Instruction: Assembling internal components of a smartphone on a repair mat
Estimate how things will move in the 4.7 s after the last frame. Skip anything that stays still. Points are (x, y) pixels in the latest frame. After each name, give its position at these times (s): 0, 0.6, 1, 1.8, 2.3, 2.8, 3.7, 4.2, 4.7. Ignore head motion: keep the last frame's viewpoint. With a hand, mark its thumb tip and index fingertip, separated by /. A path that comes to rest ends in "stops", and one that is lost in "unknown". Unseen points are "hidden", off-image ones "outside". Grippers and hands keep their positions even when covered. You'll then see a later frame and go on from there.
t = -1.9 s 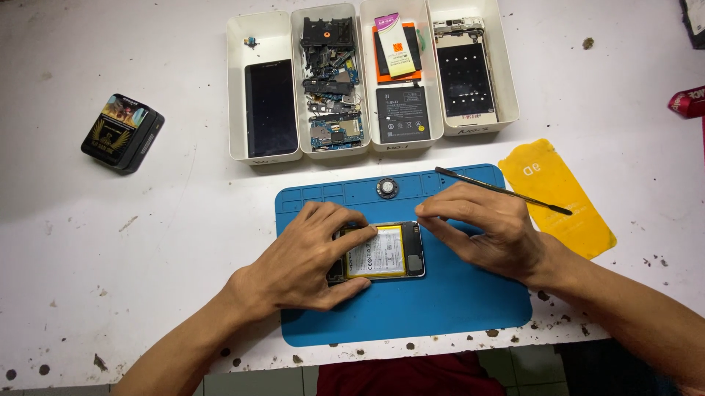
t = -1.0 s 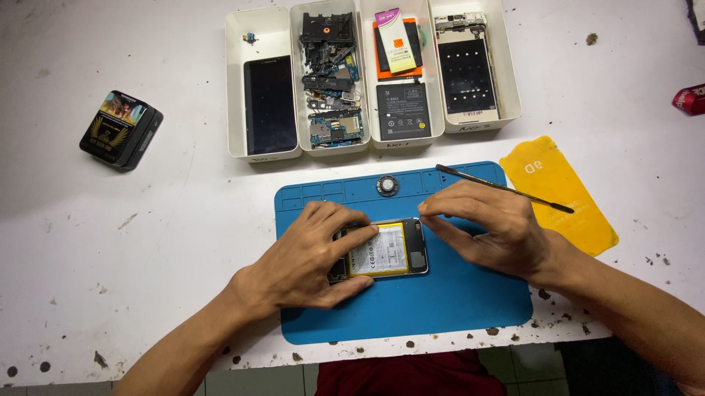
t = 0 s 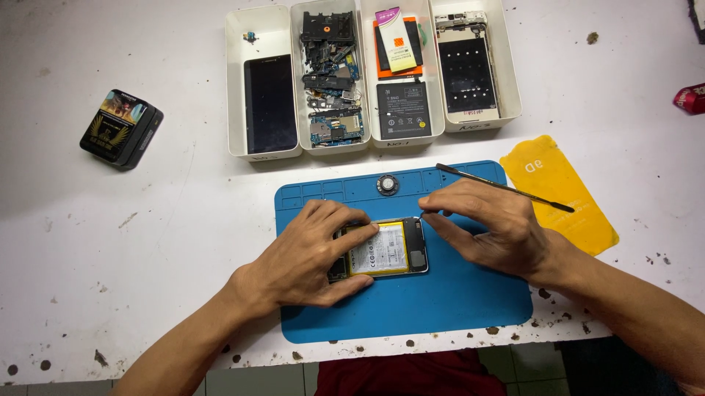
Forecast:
right hand: (431, 215)/(419, 208) (429, 215)/(418, 214) (429, 215)/(417, 210) (427, 223)/(427, 212) (425, 228)/(423, 213) (428, 216)/(418, 211) stops

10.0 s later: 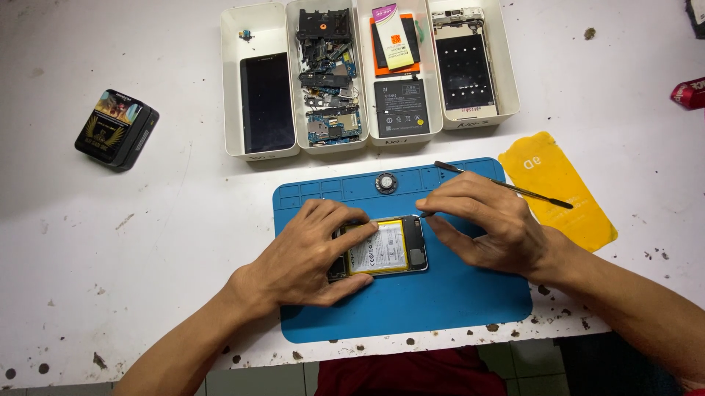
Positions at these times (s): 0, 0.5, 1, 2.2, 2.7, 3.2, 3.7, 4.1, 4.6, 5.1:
right hand: (426, 217)/(416, 211) (428, 217)/(419, 214) (430, 216)/(420, 207) (431, 217)/(421, 210) (430, 215)/(421, 210) (431, 215)/(422, 208) stops

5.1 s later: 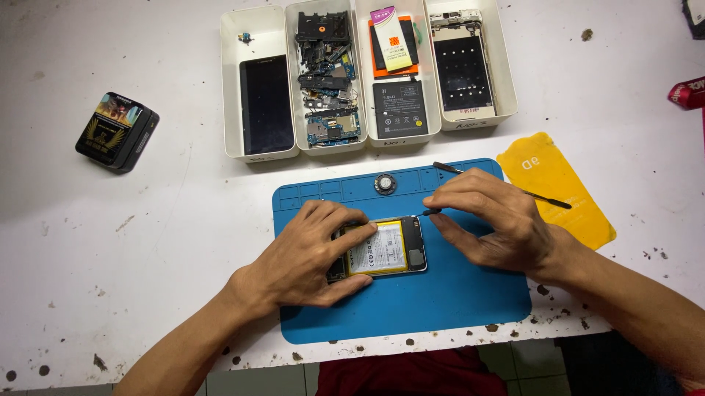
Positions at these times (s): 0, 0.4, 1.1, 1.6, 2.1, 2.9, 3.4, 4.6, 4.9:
small black-handled precision screwdriver: (434, 211) (436, 209) (391, 199) (367, 192) (366, 193) (361, 197) (364, 199) (423, 186) (421, 189)
left hand: (369, 277)/(376, 232) (368, 279)/(376, 232) (306, 196)/(314, 185) (307, 201)/(320, 194) (300, 206)/(327, 198) (298, 204)/(326, 199) (300, 205)/(331, 200) (374, 191)/(374, 175) (380, 190)/(380, 179)
right hand: (433, 214)/(424, 205) (435, 212)/(428, 205) (405, 197)/(397, 192) (380, 188)/(376, 186) (378, 191)/(375, 189) (372, 196)/(367, 195) (376, 196)/(369, 199) (436, 189)/(435, 183) (433, 195)/(427, 187)

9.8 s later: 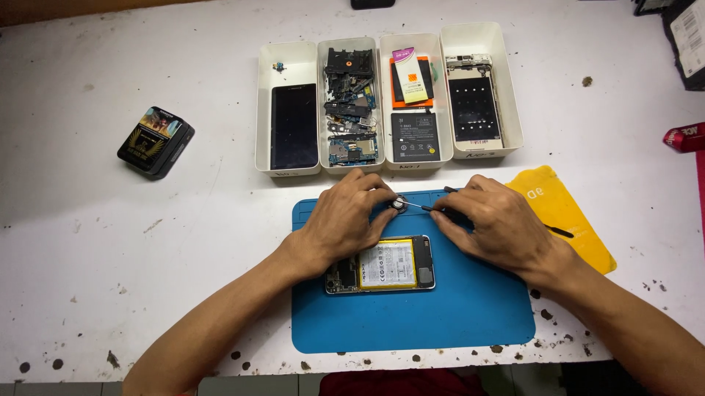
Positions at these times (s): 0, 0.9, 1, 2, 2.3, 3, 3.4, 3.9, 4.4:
right hand: (434, 212)/(438, 207) (424, 208)/(424, 203) (430, 206)/(428, 201) (438, 200)/(436, 197) (441, 199)/(438, 196) (440, 203)/(432, 199) (439, 205)/(434, 201) (437, 214)/(435, 208) (435, 213)/(436, 208)

